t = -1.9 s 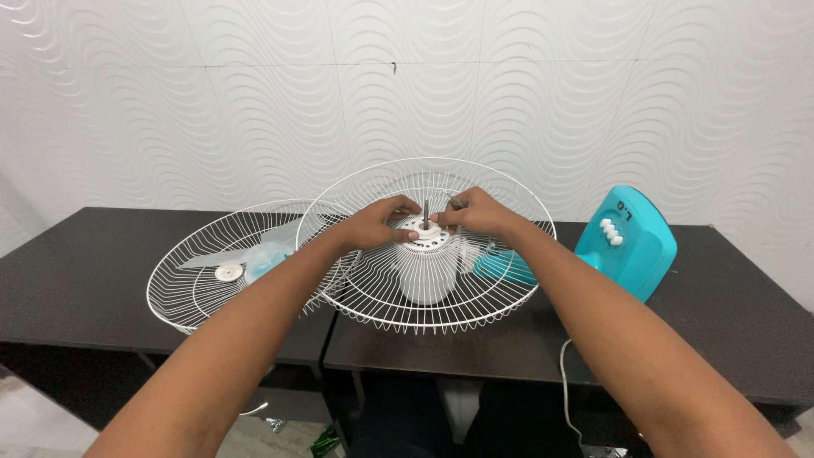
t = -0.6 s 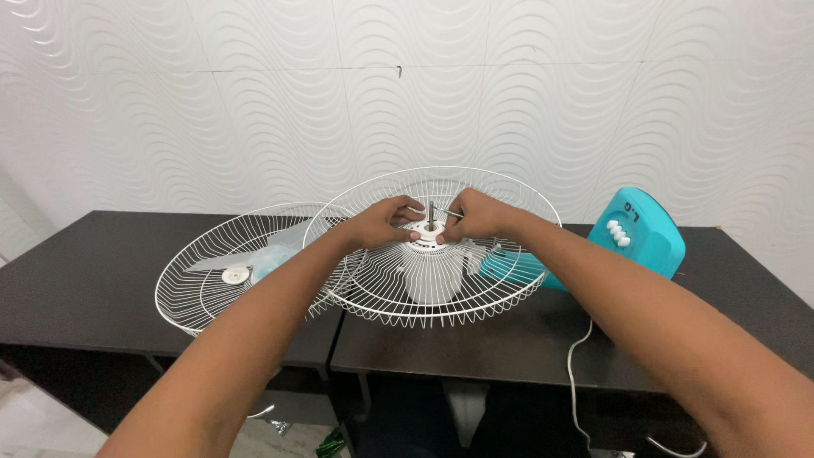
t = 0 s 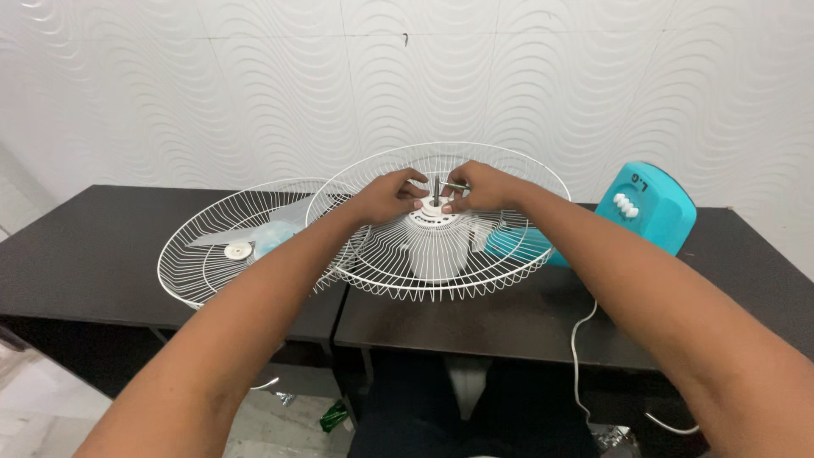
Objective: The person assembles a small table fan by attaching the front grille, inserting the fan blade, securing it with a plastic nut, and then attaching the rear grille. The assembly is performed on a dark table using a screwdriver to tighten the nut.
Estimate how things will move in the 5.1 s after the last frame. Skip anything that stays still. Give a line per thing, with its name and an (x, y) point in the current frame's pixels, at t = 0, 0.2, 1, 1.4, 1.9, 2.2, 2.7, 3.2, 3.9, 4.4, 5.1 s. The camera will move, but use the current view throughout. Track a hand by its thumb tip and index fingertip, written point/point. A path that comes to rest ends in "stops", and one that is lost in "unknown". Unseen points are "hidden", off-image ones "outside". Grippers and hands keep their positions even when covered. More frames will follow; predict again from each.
left hand: (419, 206)/(424, 182) (426, 214)/(424, 179) (421, 215)/(428, 179) (416, 210)/(427, 179) (418, 204)/(430, 174) (435, 215)/(427, 172) (436, 209)/(429, 167) (424, 215)/(427, 149) (424, 215)/(416, 141) (422, 208)/(418, 142) (423, 201)/(412, 141)
right hand: (449, 214)/(448, 199) (447, 212)/(454, 196) (450, 213)/(454, 206) (453, 214)/(450, 206) (451, 216)/(447, 209) (454, 217)/(447, 197) (452, 210)/(443, 191) (452, 215)/(453, 203) (452, 219)/(439, 188) (453, 216)/(435, 189) (453, 219)/(444, 195)

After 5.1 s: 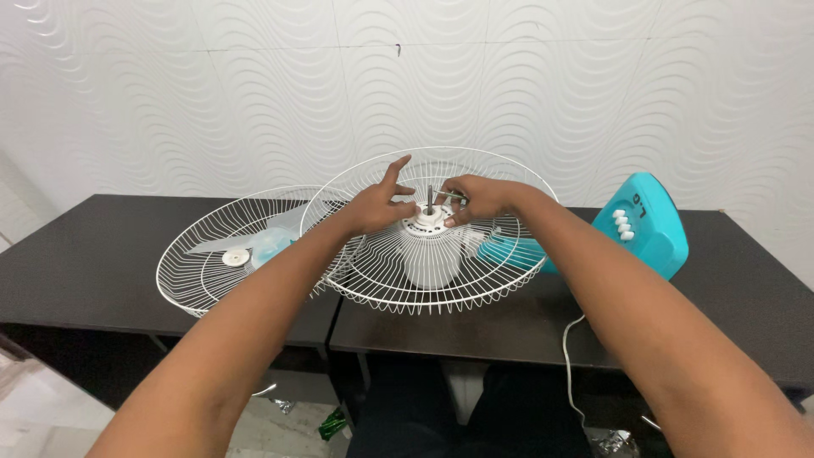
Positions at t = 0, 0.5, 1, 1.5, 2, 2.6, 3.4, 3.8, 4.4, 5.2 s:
small screwdriver: (460, 198) (459, 199) (461, 200) (454, 201) (454, 200) (461, 196) (463, 195) (463, 196) (463, 197) (339, 197)
translucent fan blade: (271, 243) (271, 243) (271, 243) (271, 243) (271, 243) (271, 243) (271, 243) (271, 243) (271, 243) (256, 199)
left hand: (420, 214)/(408, 155) (426, 230)/(412, 161) (417, 228)/(416, 161) (425, 226)/(408, 155) (417, 217)/(415, 157) (431, 230)/(417, 162) (429, 229)/(418, 164) (424, 228)/(420, 162) (420, 223)/(424, 159) (271, 203)/(266, 189)
right hand: (449, 231)/(440, 207) (447, 230)/(442, 208) (445, 230)/(439, 206) (451, 230)/(421, 201) (450, 231)/(441, 202) (447, 230)/(441, 205) (451, 229)/(450, 211) (449, 229)/(450, 214) (450, 227)/(451, 216) (326, 219)/(339, 201)

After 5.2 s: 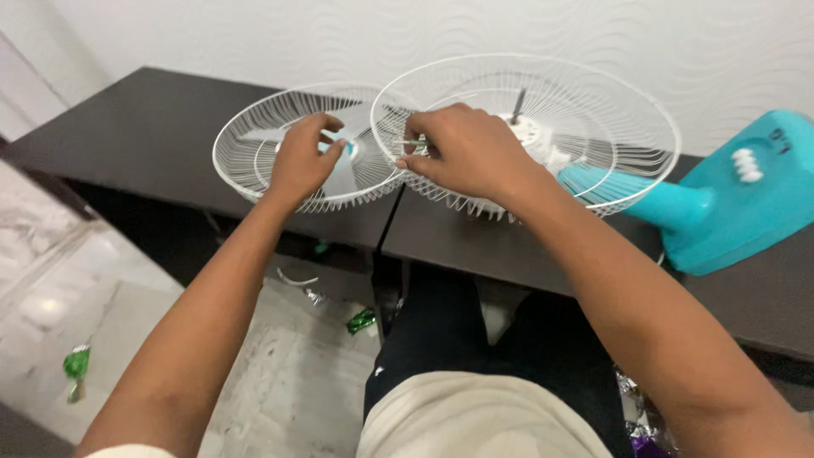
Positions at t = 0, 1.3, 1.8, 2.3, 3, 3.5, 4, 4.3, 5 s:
small screwdriver: (421, 144) (464, 201) (602, 139) hidden hidden hidden (553, 155) (547, 149) (549, 138)
translucent fan blade: (328, 137) (323, 141) (405, 28) (542, 127) (533, 131) (530, 139) (525, 154) (523, 153) (529, 155)
left hand: (342, 144)/(338, 128) (326, 163)/(287, 142) (395, 149)/(389, 73) (475, 240)/(498, 170) (451, 171)/(483, 147) (462, 197)/(495, 159) (510, 175)/(505, 136) (511, 174)/(501, 140) (508, 159)/(509, 138)
right hand: (404, 167)/(418, 148) (437, 212)/(455, 198) (547, 143)/(573, 88) (572, 184)/(592, 124) (583, 154)/(565, 140) (571, 178)/(563, 161) (531, 163)/(525, 145) (526, 158)/(536, 132) (538, 142)/(540, 128)

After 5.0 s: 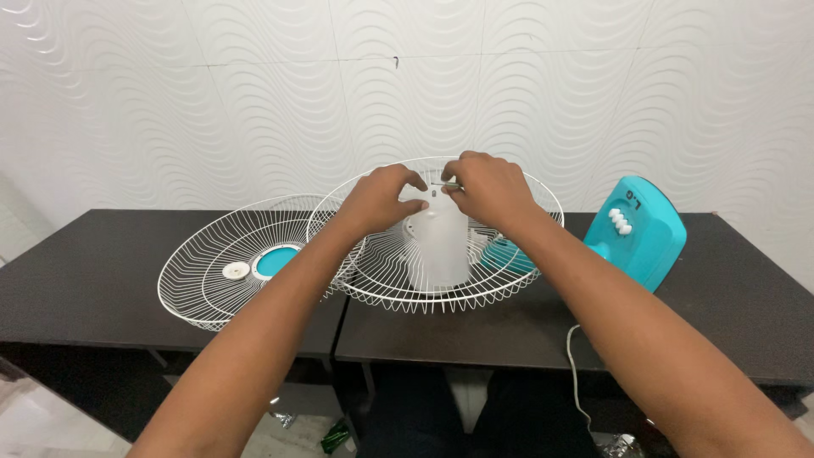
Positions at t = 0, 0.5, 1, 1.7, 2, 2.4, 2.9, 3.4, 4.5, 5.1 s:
small screwdriver: (454, 186) (454, 195) (452, 193) (447, 190) (422, 198) (363, 215) (373, 221) (475, 162) (473, 164) (450, 168)
white round blade cap: (235, 270) (235, 270) (235, 270) (235, 270) hidden hidden hidden (352, 163) (442, 179) (440, 185)
left hand: (425, 208)/(423, 189) (425, 213)/(419, 197) (429, 212)/(423, 195) (345, 189)/(347, 180) (280, 253)/(279, 243) (241, 283)/(254, 271) (240, 269)/(245, 267) (345, 179)/(339, 161) (429, 208)/(414, 168) (431, 225)/(424, 194)
right hand: (445, 191)/(446, 178) (445, 203)/(444, 196) (441, 200)/(449, 191) (439, 205)/(452, 195) (411, 208)/(426, 203) (340, 233)/(359, 221) (351, 235)/(369, 224) (446, 173)/(443, 156) (451, 171)/(448, 184) (440, 180)/(447, 182)

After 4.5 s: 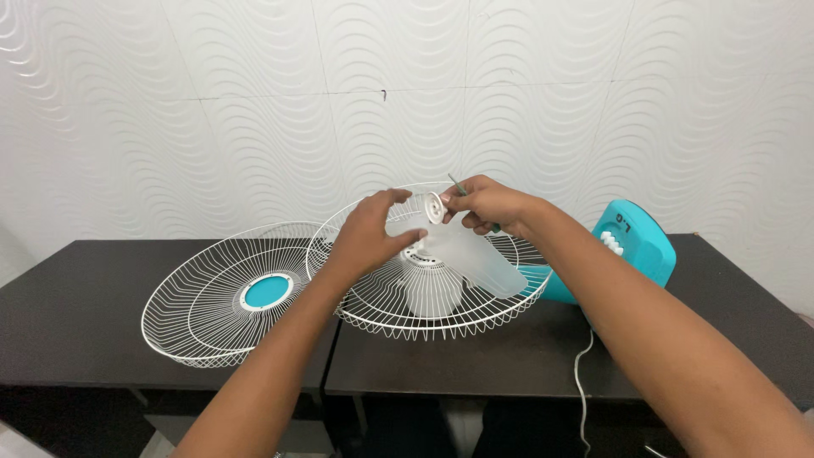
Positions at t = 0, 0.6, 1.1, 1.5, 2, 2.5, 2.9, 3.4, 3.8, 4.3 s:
small screwdriver: (463, 192) (440, 195) (431, 202) (431, 207) (452, 198) (469, 197) (457, 200) (457, 207) stops
left hand: (421, 235)/(406, 196) (424, 251)/(416, 221) (424, 252)/(409, 219) (424, 251)/(408, 220) (434, 240)/(419, 211) (433, 243)/(412, 222) (434, 244)/(421, 215) (434, 242)/(408, 213) (434, 244)/(414, 205) (435, 244)/(416, 216)
right hand: (441, 198)/(439, 211) (431, 207)/(438, 209) (433, 216)/(426, 207) (441, 217)/(420, 208) (434, 222)/(428, 209) (444, 214)/(444, 196) (436, 224)/(440, 217) (454, 219)/(436, 211) (458, 218)/(439, 210) (443, 219)/(434, 212)

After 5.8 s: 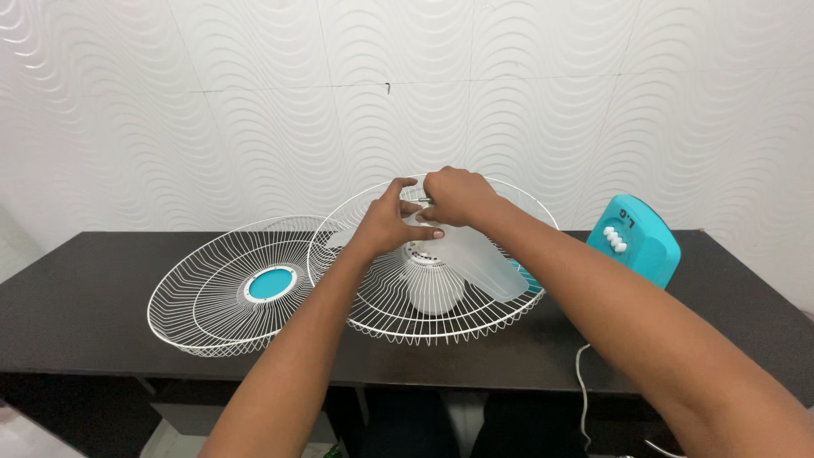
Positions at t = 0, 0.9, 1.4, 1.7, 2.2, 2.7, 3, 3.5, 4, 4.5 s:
left hand: (440, 238)/(414, 183) (440, 240)/(413, 185) (439, 241)/(412, 185) (440, 243)/(412, 186) (442, 241)/(410, 182) (442, 241)/(410, 181) (441, 240)/(410, 181) (442, 239)/(415, 187) (440, 242)/(425, 205) (440, 241)/(418, 195)

